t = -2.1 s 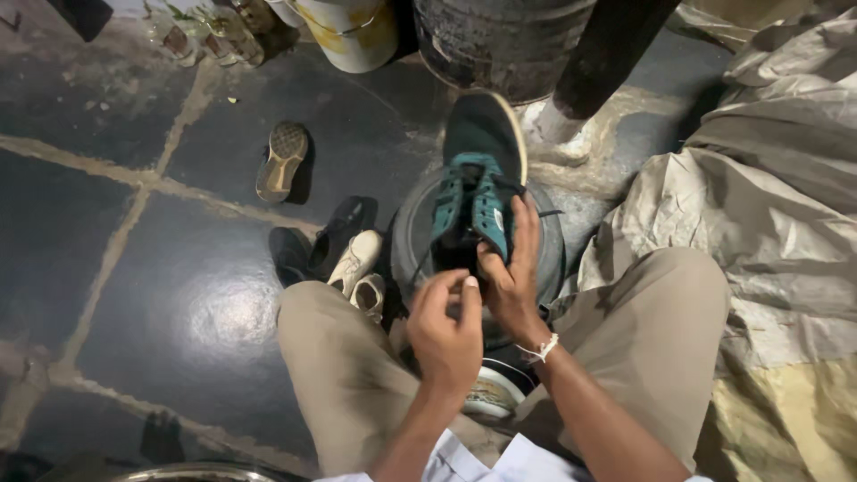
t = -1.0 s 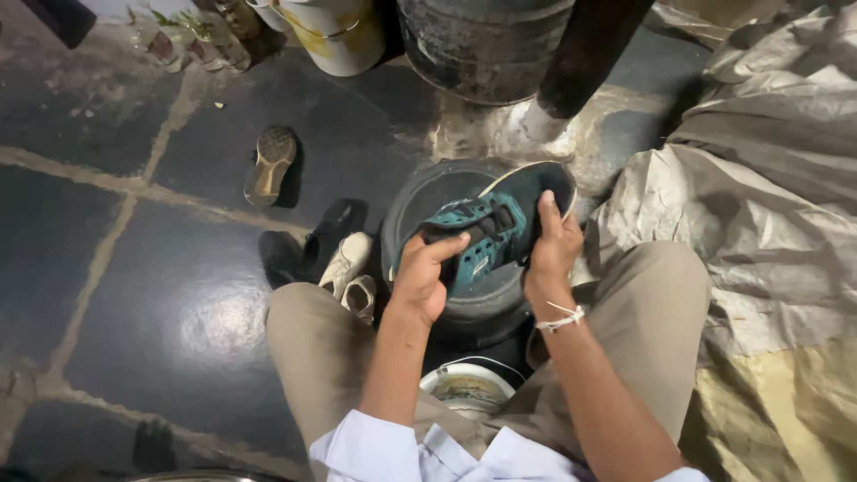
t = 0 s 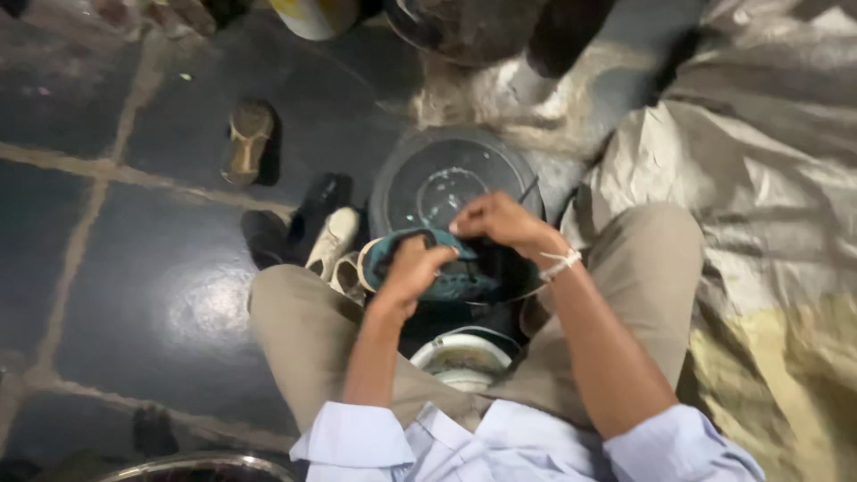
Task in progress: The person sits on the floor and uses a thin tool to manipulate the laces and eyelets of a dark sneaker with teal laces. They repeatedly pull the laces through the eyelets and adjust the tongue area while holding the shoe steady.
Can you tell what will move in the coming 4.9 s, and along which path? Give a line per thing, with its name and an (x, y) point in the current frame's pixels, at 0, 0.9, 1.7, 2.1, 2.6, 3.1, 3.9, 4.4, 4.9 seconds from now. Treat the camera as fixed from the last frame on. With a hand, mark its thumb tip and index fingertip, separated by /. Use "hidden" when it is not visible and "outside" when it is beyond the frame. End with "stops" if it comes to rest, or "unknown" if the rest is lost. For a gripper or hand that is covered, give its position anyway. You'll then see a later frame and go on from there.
dark and teal sneaker: (449, 269) (443, 284) (444, 284) (439, 285) (441, 270) (442, 266) (442, 255) (435, 259) (437, 261)
black shoelace: (462, 254) (474, 221) (477, 227) (450, 246) (473, 228) (474, 227) (450, 242) (445, 233) (434, 234)
left hand: (452, 251)/(452, 251) (430, 265)/(435, 267) (428, 252)/(422, 256) (425, 243)/(439, 254) (433, 236)/(427, 248) (429, 268)/(416, 247) (422, 249)/(424, 240) (415, 247)/(417, 240) (415, 245)/(415, 234)
right hand: (453, 229)/(454, 230) (526, 139)/(522, 146) (517, 185)/(513, 178) (458, 243)/(450, 235) (490, 198)/(486, 196) (493, 195)/(490, 193) (450, 229)/(446, 228) (440, 232)/(436, 224) (435, 236)/(429, 232)

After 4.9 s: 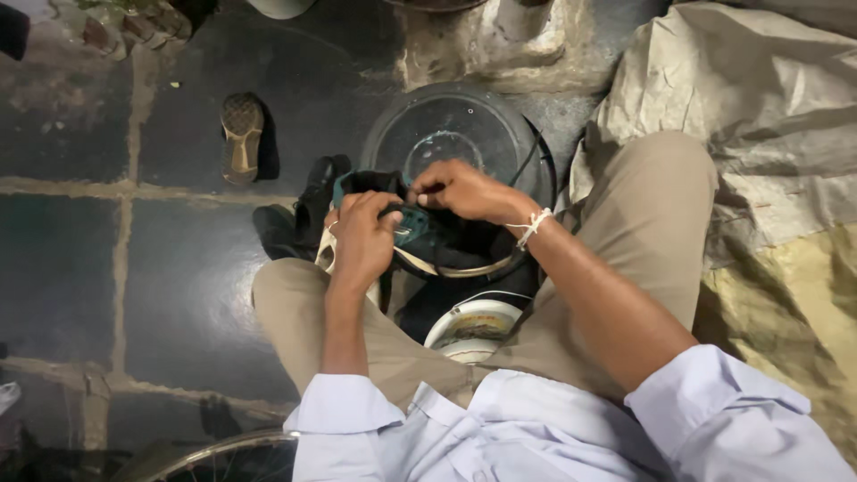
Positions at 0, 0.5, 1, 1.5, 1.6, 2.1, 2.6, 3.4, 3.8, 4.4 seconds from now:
dark and teal sneaker: (426, 230) (425, 229) (422, 226) (423, 240) (422, 243) (421, 247) (421, 249) (425, 256) stops
black shoelace: (419, 202) (419, 200) (414, 198) (418, 210) (418, 213) (421, 227) (424, 233) (432, 242) (432, 242) (440, 241)
left hand: (400, 218)/(399, 206) (400, 218)/(399, 203) (398, 216)/(399, 203) (397, 216)/(393, 201) (396, 217)/(391, 203) (396, 221)/(396, 212) (395, 232)/(399, 222) (398, 236)/(401, 227) (397, 237)/(398, 225) (401, 231)/(400, 216)
right hand: (421, 204)/(416, 200) (416, 195)/(415, 195) (420, 188)/(417, 190) (413, 202)/(413, 209) (411, 206)/(411, 215) (410, 210)/(407, 218) (407, 215)/(404, 218) (413, 224)/(410, 228) (425, 227)/(422, 227) (428, 213)/(419, 216)

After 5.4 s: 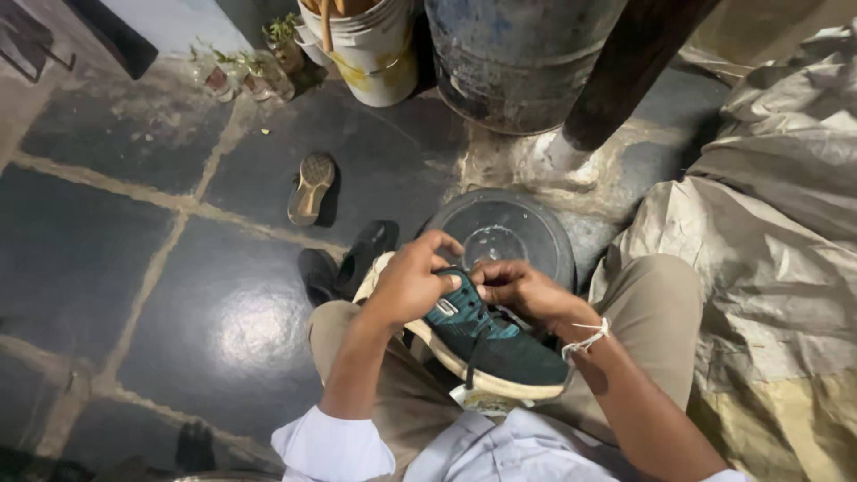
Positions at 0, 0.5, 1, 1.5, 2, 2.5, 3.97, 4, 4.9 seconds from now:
dark and teal sneaker: (471, 328) (468, 331) (462, 337) (462, 340) (466, 334) (468, 335) (467, 279) (467, 279) (455, 292)
black shoelace: (482, 323) (478, 326) (474, 332) (475, 333) (477, 325) (479, 324) (466, 305) (466, 304) (466, 274)
left hand: (455, 284)/(455, 253) (453, 289)/(450, 254) (447, 297)/(451, 259) (446, 299)/(449, 259) (452, 296)/(454, 257) (452, 295)/(454, 261) (444, 295)/(437, 293) (444, 295)/(438, 293) (441, 275)/(435, 258)
right hand: (479, 296)/(471, 295) (473, 300)/(466, 300) (466, 312)/(459, 309) (467, 310)/(461, 308) (475, 306)/(468, 309) (472, 303)/(470, 307) (483, 318)/(469, 292) (483, 318)/(469, 291) (474, 274)/(463, 237)

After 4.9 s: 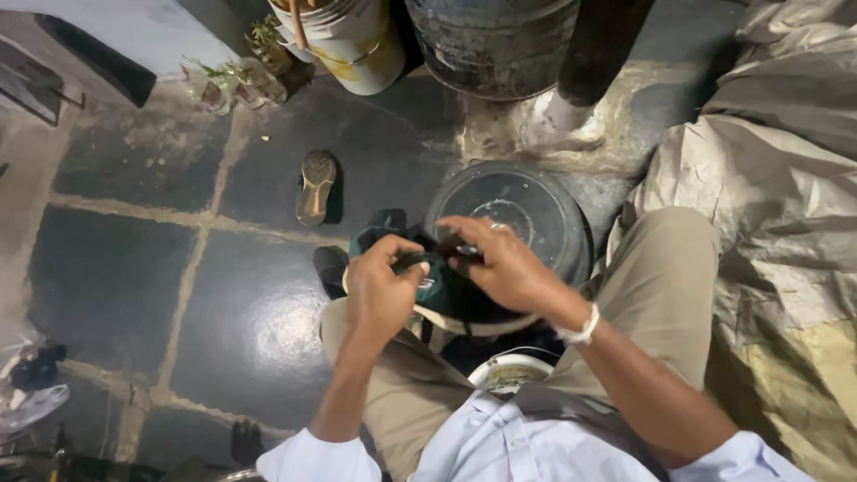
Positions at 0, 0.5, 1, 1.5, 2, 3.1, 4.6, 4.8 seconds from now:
dark and teal sneaker: (442, 281) (473, 245) (465, 248) (442, 251) (451, 240) (491, 258) (477, 251) (479, 250)
black shoelace: (451, 261) (465, 240) (461, 244) (454, 249) (458, 235) (491, 256) stops
left hand: (426, 266)/(418, 248) (449, 271)/(442, 261) (452, 274)/(440, 267) (432, 264)/(418, 262) (449, 265)/(437, 264) (477, 280)/(470, 273) (455, 296)/(437, 281) (458, 281)/(457, 273)
right hand: (459, 260)/(443, 223) (464, 281)/(456, 254) (482, 274)/(475, 272) (589, 304)/(581, 296) (479, 285)/(483, 259) (489, 284)/(486, 289) (515, 269)/(516, 276) (516, 271)/(517, 276)

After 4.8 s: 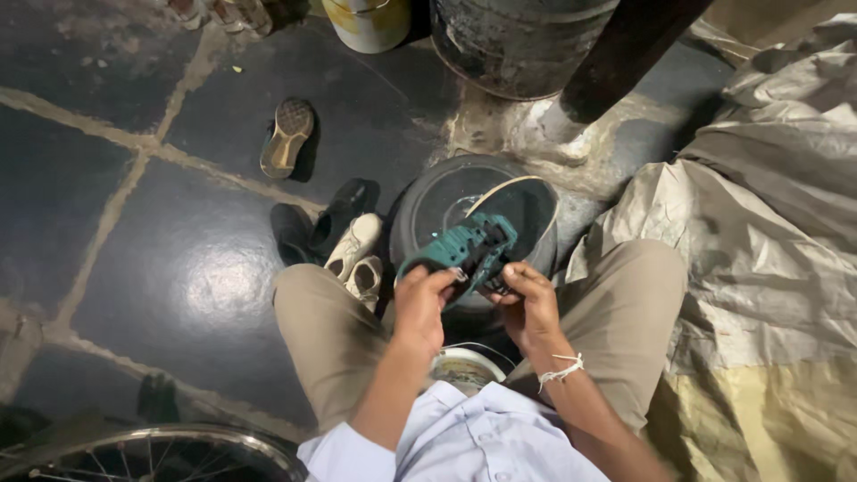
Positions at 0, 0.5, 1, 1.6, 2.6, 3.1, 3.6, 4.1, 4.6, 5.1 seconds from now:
dark and teal sneaker: (479, 244) (486, 231) (493, 227) (485, 231) (477, 232) (430, 209) (446, 213) (468, 252) (461, 270) (460, 269)
black shoelace: (491, 249) (500, 246) (500, 239) (492, 245) (487, 245) (474, 261) (545, 276) (562, 276) (517, 289) (483, 279)
left hand: (453, 271)/(453, 262) (478, 260)/(475, 235) (481, 249)/(480, 224) (480, 260)/(479, 226) (473, 268)/(469, 231) (432, 233)/(427, 198) (445, 236)/(433, 205) (466, 272)/(466, 250) (464, 283)/(454, 269) (430, 275)/(430, 248)
right hand: (510, 272)/(510, 277) (502, 271)/(499, 273) (494, 271)/(493, 277) (491, 283)/(493, 291) (488, 290)/(491, 296) (515, 312)/(513, 301) (689, 351)/(664, 324) (680, 287)/(657, 278) (602, 267)/(591, 260) (508, 279)/(505, 273)

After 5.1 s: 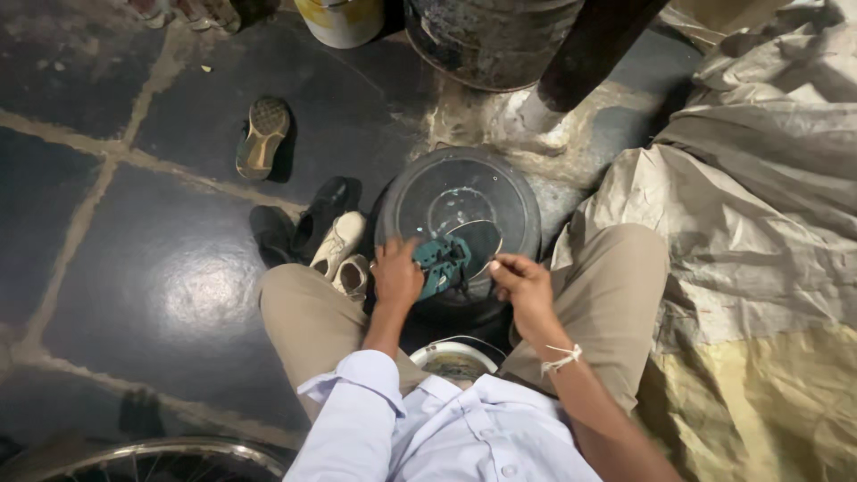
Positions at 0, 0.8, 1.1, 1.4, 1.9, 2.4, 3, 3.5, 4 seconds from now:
black shoelace: (469, 268) (444, 262) (440, 263) (439, 260) (441, 260) (443, 254) (442, 256) (444, 252) (435, 248)
left hand: (416, 266)/(415, 240) (423, 261)/(423, 253) (428, 262)/(425, 257) (428, 262)/(423, 257) (429, 264)/(425, 259) (426, 257)/(424, 255) (434, 263)/(429, 260) (425, 271)/(428, 257) (413, 270)/(421, 262)
right hand: (494, 265)/(491, 260) (440, 275)/(438, 276) (442, 274)/(437, 273) (443, 273)/(440, 272) (443, 271)/(440, 270) (445, 264)/(443, 263) (443, 264)/(442, 265) (442, 262)/(446, 254) (432, 256)/(434, 255)

